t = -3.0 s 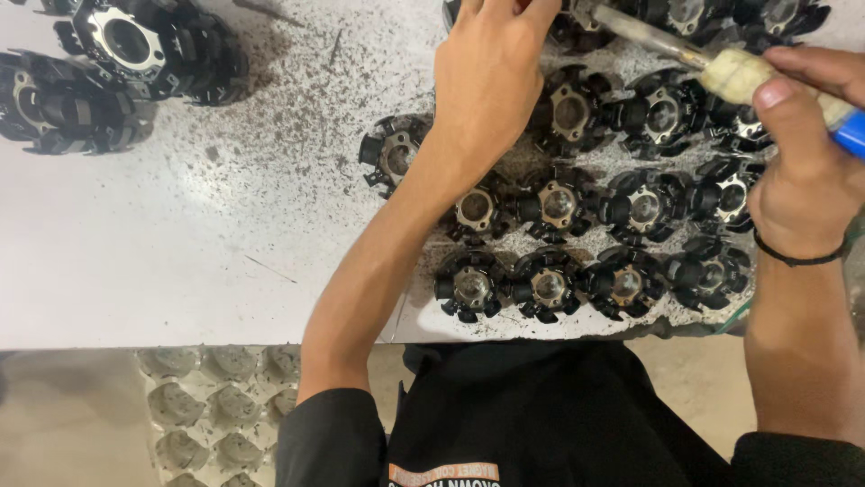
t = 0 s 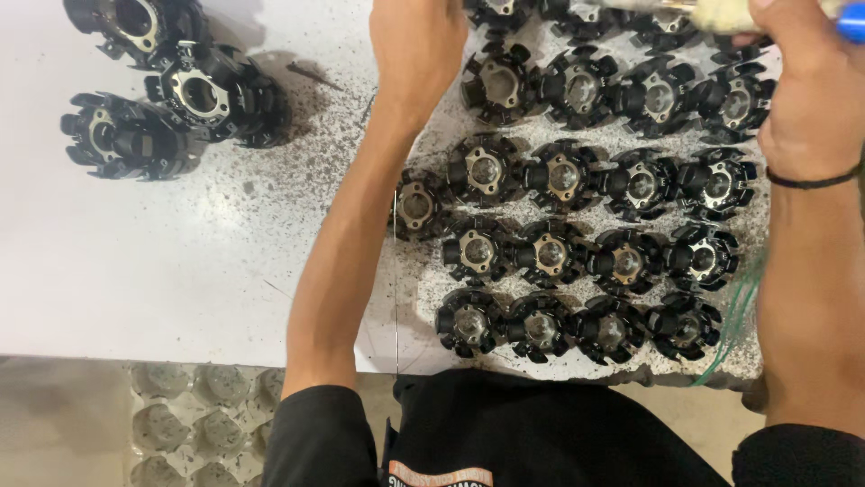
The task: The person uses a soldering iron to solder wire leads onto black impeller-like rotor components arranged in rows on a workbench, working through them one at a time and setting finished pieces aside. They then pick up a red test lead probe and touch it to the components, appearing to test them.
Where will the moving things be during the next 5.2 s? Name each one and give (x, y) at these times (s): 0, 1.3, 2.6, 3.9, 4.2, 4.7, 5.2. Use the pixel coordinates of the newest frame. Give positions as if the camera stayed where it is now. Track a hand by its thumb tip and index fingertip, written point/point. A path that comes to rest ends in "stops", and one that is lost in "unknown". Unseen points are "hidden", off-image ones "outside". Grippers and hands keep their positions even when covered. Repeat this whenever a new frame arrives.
soldering iron with blue handle: (737, 14) outside (635, 104) (602, 214) (623, 282) (588, 346) (598, 336)
length of thin solder wire: (395, 237) hidden (370, 315) hidden hidden (366, 340) (358, 369)
right hand: (736, 20)/(739, 16) (675, 2)/outside (641, 96)/(637, 82) (613, 194)/(617, 186) (650, 271)/(641, 252) (589, 336)/(595, 310) (603, 327)/(609, 305)

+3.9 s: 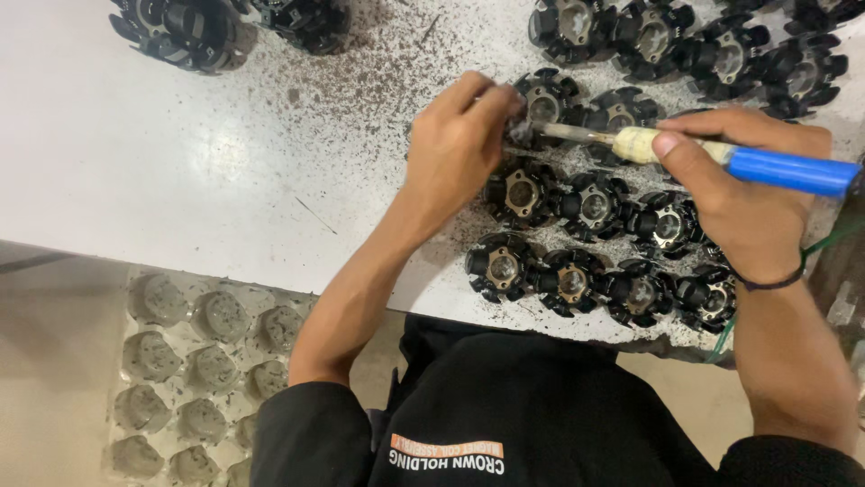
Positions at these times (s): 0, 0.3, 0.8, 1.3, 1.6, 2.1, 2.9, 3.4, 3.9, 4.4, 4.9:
soldering iron with blue handle: (676, 149) (674, 233) (636, 291) (649, 281) (632, 347) (612, 376) (651, 257) (644, 234) (782, 337) outside outside
length of thin solder wire: hidden hidden (392, 275) (381, 303) (374, 320) (382, 313) (303, 230) (312, 240) (321, 286) (403, 301) (496, 317)
left hand: (493, 117)/(509, 102) (474, 200)/(490, 192) (471, 230)/(495, 204) (476, 234)/(487, 217) (460, 291)/(478, 270) (460, 299)/(477, 278) (427, 126)/(432, 119) (431, 145)/(442, 137) (416, 150)/(426, 141) (362, 144)/(373, 143) (441, 296)/(453, 262)
right hand: (679, 141)/(683, 135) (698, 230)/(689, 211) (628, 287)/(637, 264) (645, 278)/(653, 258) (642, 347)/(641, 325) (607, 369)/(611, 346) (646, 263)/(661, 236) (638, 240)/(654, 213) unknown

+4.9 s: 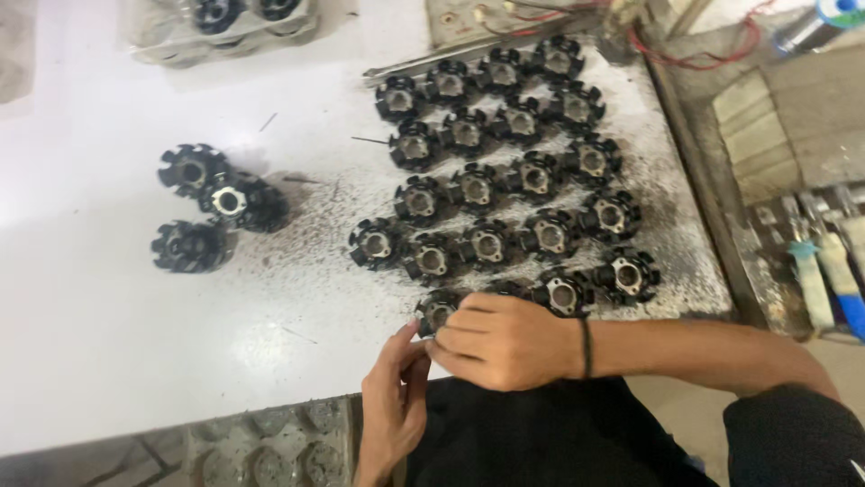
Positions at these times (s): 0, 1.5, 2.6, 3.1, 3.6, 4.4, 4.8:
length of thin solder wire: (422, 346) (327, 289) (308, 286) stops
red test leads with probes: (696, 60) (696, 60) (696, 60) (696, 60) (696, 60) (851, 383) (766, 322)
left hand: (408, 362)/(405, 329) (302, 365)/(317, 359) (268, 217)/(208, 191) (219, 162)/(164, 130) (548, 148)/(530, 88) (761, 432)/(806, 405) (725, 434)/(761, 421)
right hand: (458, 359)/(447, 344) (421, 145)/(408, 140) unknown

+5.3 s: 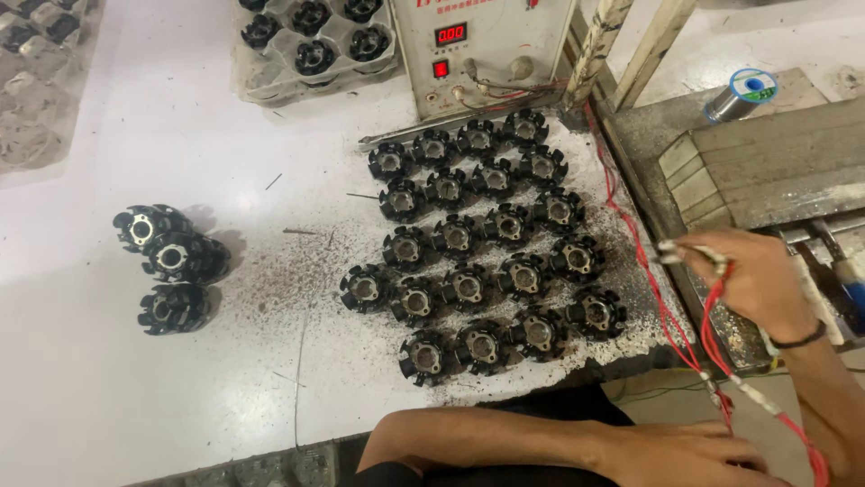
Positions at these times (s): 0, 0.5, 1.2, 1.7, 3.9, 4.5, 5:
red test leads with probes: (750, 390) (647, 454) (658, 429) (652, 371) (561, 196) (554, 248) (581, 260)
left hand: outside outside outside outside/(731, 481) (671, 375)/(658, 340) (672, 385)/(659, 369) (686, 412)/(678, 392)
right hand: (689, 259)/(681, 245) (637, 319)/(636, 312) (634, 284)/(632, 273) (597, 250)/(600, 242) unknown

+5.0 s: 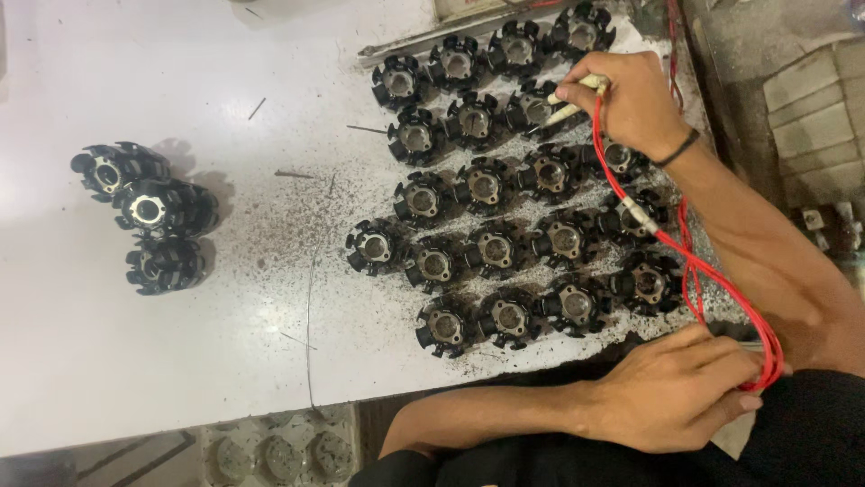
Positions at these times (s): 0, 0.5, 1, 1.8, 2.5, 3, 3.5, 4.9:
red test leads with probes: (638, 214) (627, 268) (676, 339) (676, 403) (671, 392) (706, 382) (656, 333) (585, 149)
left hand: (748, 407)/(741, 384) (746, 411)/(764, 388) (733, 448)/(769, 439) outside/(743, 486) (719, 482)/(742, 476) (734, 483)/(749, 467) (734, 452)/(744, 428) (688, 352)/(685, 308)
right hand: (560, 97)/(566, 88) (569, 153)/(577, 145) (595, 230)/(598, 220) (606, 305)/(608, 292) (530, 318)/(529, 303) (539, 275)/(536, 260) (517, 241)/(514, 231) (481, 29)/(485, 25)

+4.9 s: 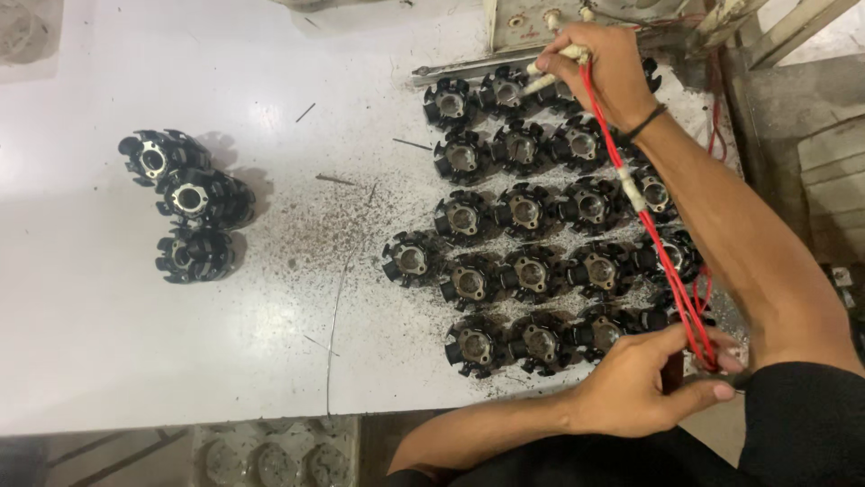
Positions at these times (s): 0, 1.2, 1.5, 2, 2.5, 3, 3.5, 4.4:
red test leads with probes: (631, 189) (561, 235) (582, 230) (603, 288) (620, 348) (629, 350) (641, 399) (567, 308)
left hand: (724, 397)/(720, 353) (690, 354)/(704, 345) (705, 372)/(717, 366) (745, 419)/(749, 408) (757, 449)/(757, 434) (756, 467)/(765, 446) outside/(759, 479) (721, 428)/(702, 420)
right hand: (536, 66)/(539, 63) (468, 125)/(472, 118) (471, 142)/(475, 134) (479, 203)/(481, 193) (485, 265)/(487, 254) (488, 294)/(487, 282) (495, 351)/(494, 337) (415, 249)/(421, 242)

